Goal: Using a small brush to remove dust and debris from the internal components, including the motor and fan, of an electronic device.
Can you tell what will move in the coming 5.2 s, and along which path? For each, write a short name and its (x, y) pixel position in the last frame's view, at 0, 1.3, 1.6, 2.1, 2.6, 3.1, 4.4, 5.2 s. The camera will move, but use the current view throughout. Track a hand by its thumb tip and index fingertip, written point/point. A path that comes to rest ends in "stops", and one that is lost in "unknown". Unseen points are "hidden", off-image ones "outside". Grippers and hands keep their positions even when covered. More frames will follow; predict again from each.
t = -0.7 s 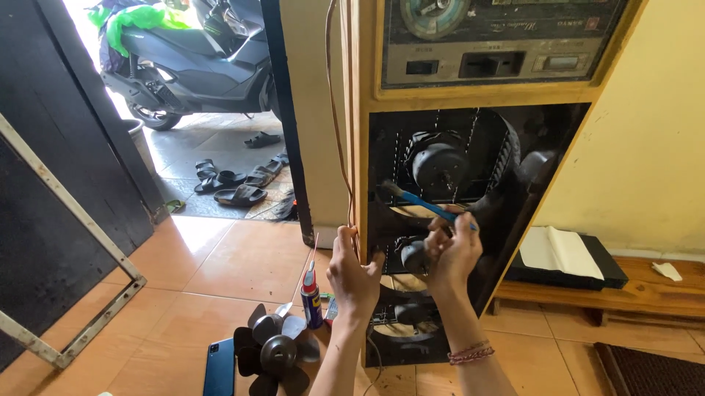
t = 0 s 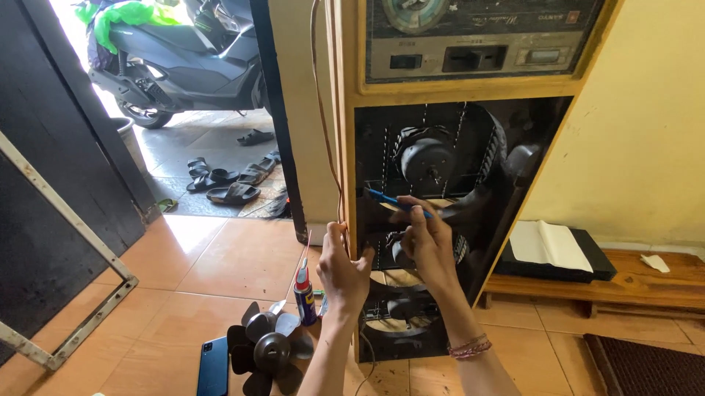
small blue-handled brush: (394, 202) (432, 222) (432, 227) (425, 229) (408, 205) (421, 207) (451, 204) (444, 198)
right hand: (419, 207)/(399, 200) (437, 234)/(430, 226) (442, 240)/(431, 233) (435, 242)/(427, 230) (419, 202)/(410, 203) (434, 211)/(432, 209) (464, 207)/(455, 216) (446, 204)/(446, 206)

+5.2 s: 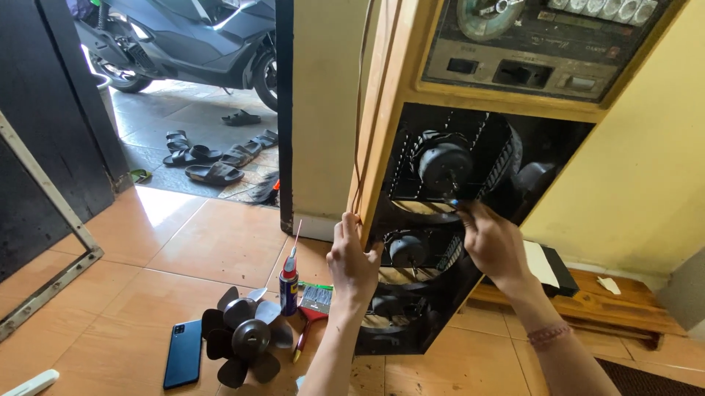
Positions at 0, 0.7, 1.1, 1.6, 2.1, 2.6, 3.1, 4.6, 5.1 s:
small blue-handled brush: (456, 205) (479, 217) (478, 190) (485, 185) (470, 204) (440, 206) (472, 209) (432, 247) (430, 248)
right hand: (458, 210)/(456, 212) (471, 213)/(471, 212) (478, 197)/(479, 200) (496, 194)/(493, 173) (470, 192)/(482, 205) (475, 190)/(459, 201) (498, 201)/(473, 205) (442, 251)/(425, 252) (436, 255)/(427, 243)

